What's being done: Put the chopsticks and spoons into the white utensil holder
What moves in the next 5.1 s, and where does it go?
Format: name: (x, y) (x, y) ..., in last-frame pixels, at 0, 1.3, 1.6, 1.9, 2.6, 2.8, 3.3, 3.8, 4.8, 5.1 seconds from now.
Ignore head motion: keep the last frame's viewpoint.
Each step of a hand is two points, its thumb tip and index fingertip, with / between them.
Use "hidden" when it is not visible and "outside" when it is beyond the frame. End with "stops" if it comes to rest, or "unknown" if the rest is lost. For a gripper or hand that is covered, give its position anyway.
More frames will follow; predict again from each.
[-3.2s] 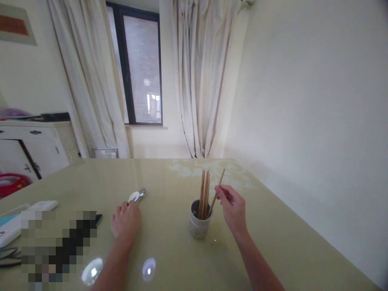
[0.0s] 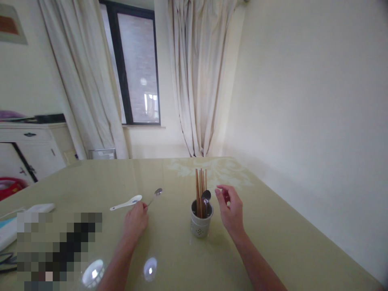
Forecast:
white ceramic spoon: (128, 203) (128, 203) (133, 203) (133, 201) (157, 199) (170, 193) (174, 205) (171, 205) (187, 210) (185, 210)
large metal spoon: (206, 200) (206, 200) (206, 200) (206, 200) (206, 200) (206, 200) (203, 198) (198, 200) (196, 200) (195, 202)
slim metal spoon: (152, 199) (216, 199) (210, 201) (207, 204) (194, 198) stops
left hand: (144, 206)/(147, 209) (137, 207)/(137, 198) (136, 209)/(139, 203) (136, 207)/(137, 201) (151, 200)/(154, 196) (168, 194)/(167, 191) (175, 198)/(172, 195) (173, 198)/(170, 196) (189, 203)/(189, 206) (188, 202)/(187, 205)
right hand: (217, 190)/(216, 190) (224, 190)/(221, 191) (212, 194)/(210, 193) (208, 196)/(207, 197) (208, 195)/(207, 194) (210, 193)/(210, 192) (207, 194)/(204, 196) (204, 198)/(201, 198) (201, 201)/(199, 198) (200, 201)/(199, 199)

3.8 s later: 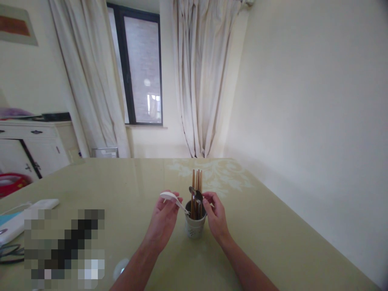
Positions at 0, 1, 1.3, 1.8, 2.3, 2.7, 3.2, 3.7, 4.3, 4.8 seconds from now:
white ceramic spoon: (173, 200) (188, 207) (187, 207) (188, 209) (188, 211) (187, 212) (187, 212) (187, 212) (187, 212) (190, 208)
left hand: (174, 197)/(171, 194) (190, 202)/(189, 205) (188, 201)/(187, 204) (188, 201)/(187, 203) (189, 203)/(187, 203) (189, 204)/(187, 201) (194, 208)/(192, 200) (193, 209)/(191, 198) (195, 237)/(184, 190) (199, 238)/(185, 193)
right hand: (204, 197)/(202, 197) (201, 200)/(200, 198) (200, 201)/(199, 198) (201, 201)/(199, 198) (200, 201)/(199, 198) (201, 202)/(200, 197) (201, 202)/(200, 197) (200, 202)/(200, 198) (195, 225)/(196, 195) (189, 225)/(193, 197)

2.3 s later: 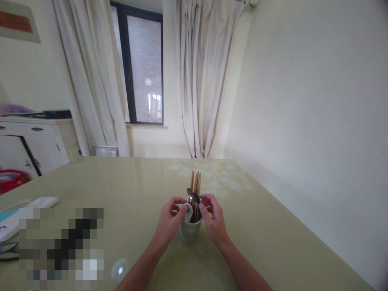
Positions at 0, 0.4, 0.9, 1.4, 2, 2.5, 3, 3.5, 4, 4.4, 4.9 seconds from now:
white utensil holder: (190, 228) (190, 228) (190, 228) (191, 225) (190, 222) (192, 218) (210, 204) (226, 197) (229, 196) (229, 193) (231, 191)
white ceramic spoon: (188, 212) (187, 212) (186, 212) (186, 212) (186, 212) (189, 208) (207, 194) (224, 187) (226, 186) (226, 183) (229, 184)
large metal spoon: (196, 200) (195, 201) (196, 201) (196, 202) (196, 201) (196, 198) (213, 186) (230, 181) (232, 180) (232, 177) (232, 176)
slim metal spoon: (190, 196) (190, 196) (190, 196) (189, 196) (190, 195) (191, 192) (207, 181) (226, 176) stops
bunch of wooden chopsticks: (196, 188) (196, 188) (196, 188) (195, 188) (197, 189) (197, 185) (214, 176) (231, 171) (232, 170) (231, 167) (228, 167)
left hand: (189, 203)/(186, 203) (189, 205)/(187, 202) (193, 209)/(192, 201) (193, 209)/(191, 199) (194, 238)/(184, 190) (198, 239)/(184, 193) (197, 229)/(181, 195) (191, 218)/(192, 227) (180, 227)/(192, 212) (184, 229)/(188, 233) (184, 230)/(187, 236)
right hand: (200, 202)/(199, 199) (200, 203)/(199, 198) (200, 203)/(200, 198) (200, 203)/(200, 199) (194, 226)/(196, 195) (188, 226)/(193, 198) (205, 206)/(212, 186) (222, 194)/(231, 184) (223, 193)/(234, 184) stops

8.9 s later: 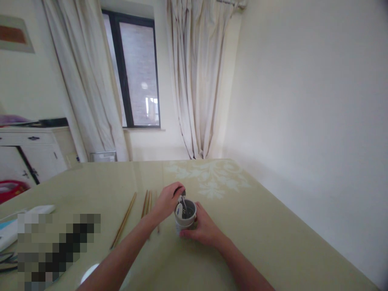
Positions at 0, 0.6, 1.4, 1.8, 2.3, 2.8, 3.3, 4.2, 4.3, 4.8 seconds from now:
white utensil holder: (186, 219) (185, 219) (185, 219) (187, 218) (187, 216) (187, 216) (187, 215) (190, 211) (188, 210) (193, 211)
white ceramic spoon: (179, 210) (179, 210) (179, 210) (187, 192) (133, 202) (133, 209) (133, 209) (133, 209) (133, 209) (136, 204)
large metal spoon: (184, 200) (143, 209) (145, 202) (145, 202) (145, 202) (145, 202) (145, 202) (145, 202) (145, 202) hidden
slim metal spoon: (181, 200) (141, 214) (140, 219) (140, 219) (140, 219) (140, 219) hidden hidden hidden hidden
bunch of wooden chopsticks: (144, 209) (144, 209) (144, 209) (144, 209) (144, 209) (144, 209) (141, 215) (136, 216) (136, 216) (139, 207)
left hand: (185, 188)/(185, 193) (148, 185)/(144, 189) (170, 189)/(172, 190) (183, 182)/(182, 186) (139, 190)/(135, 193) (135, 198)/(133, 199) (152, 207)/(150, 197) (195, 212)/(187, 195) (192, 213)/(185, 195) (150, 205)/(152, 207)
right hand: (180, 238)/(182, 209) (180, 238)/(182, 208) (180, 237)/(182, 209) (181, 234)/(184, 208) (182, 232)/(184, 208) (182, 232)/(185, 207) (182, 232)/(185, 207) (187, 221)/(191, 206) (186, 221)/(191, 206) (194, 221)/(194, 199)

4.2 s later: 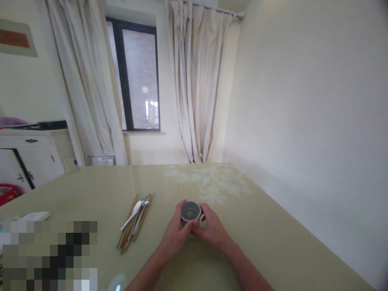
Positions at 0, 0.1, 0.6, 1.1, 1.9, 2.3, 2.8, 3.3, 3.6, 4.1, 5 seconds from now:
white utensil holder: (190, 217) (189, 215) (193, 216) (194, 217) (193, 217) (193, 218) (192, 219) (192, 220) (192, 220) (191, 229) (189, 231)
white ceramic spoon: (132, 213) (132, 213) (135, 209) (137, 206) (135, 212) (136, 205) (134, 207) stops
bunch of wooden chopsticks: (135, 223) (135, 223) (138, 212) (137, 214) (136, 222) (141, 211) (132, 218) stops
wooden chopstick: hidden hidden hidden hidden hidden hidden (153, 211) (191, 204) (191, 182) (195, 199) (192, 206)
left hand: (196, 218)/(187, 199) (193, 218)/(185, 200) (149, 210)/(151, 212) (139, 214)/(139, 217) (123, 214)/(123, 218) (136, 208)/(135, 209) (146, 216)/(148, 219) (178, 216)/(183, 213) (184, 220)/(176, 201) (194, 245)/(192, 220) (140, 215)/(140, 215)
right hand: (187, 227)/(191, 211) (186, 227)/(191, 211) (194, 227)/(195, 204) (194, 227)/(195, 204) (195, 228)/(195, 205) (194, 228)/(195, 204) (191, 230)/(193, 207) (204, 201)/(197, 193) (201, 167)/(197, 173) (196, 178)/(197, 183) (191, 191)/(192, 197)

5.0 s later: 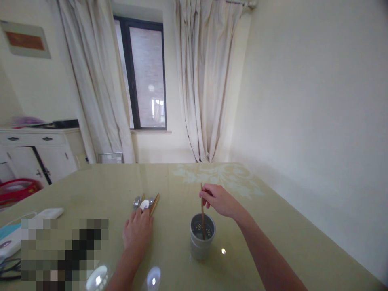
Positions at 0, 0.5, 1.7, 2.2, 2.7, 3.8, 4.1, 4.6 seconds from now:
wooden chopstick: hidden (164, 201) (209, 207) (206, 210) (205, 210) hidden hidden hidden
wooden chopstick: hidden hidden hidden hidden (158, 213) (205, 212) (205, 213) hidden
wooden chopstick: hidden hidden hidden hidden hidden (166, 208) (169, 209) (192, 208)
left hand: (148, 216)/(148, 216) (159, 209)/(160, 214) (146, 216)/(145, 216) (147, 216)/(146, 216) (153, 216)/(151, 218) (158, 213)/(158, 217) (161, 213)/(161, 219) (182, 219)/(181, 221)
right hand: (201, 193)/(202, 200) (204, 185)/(209, 190) (209, 187)/(211, 197) (206, 194)/(206, 203) (212, 188)/(214, 197) (205, 186)/(207, 195) (204, 186)/(206, 195) (187, 196)/(183, 201)

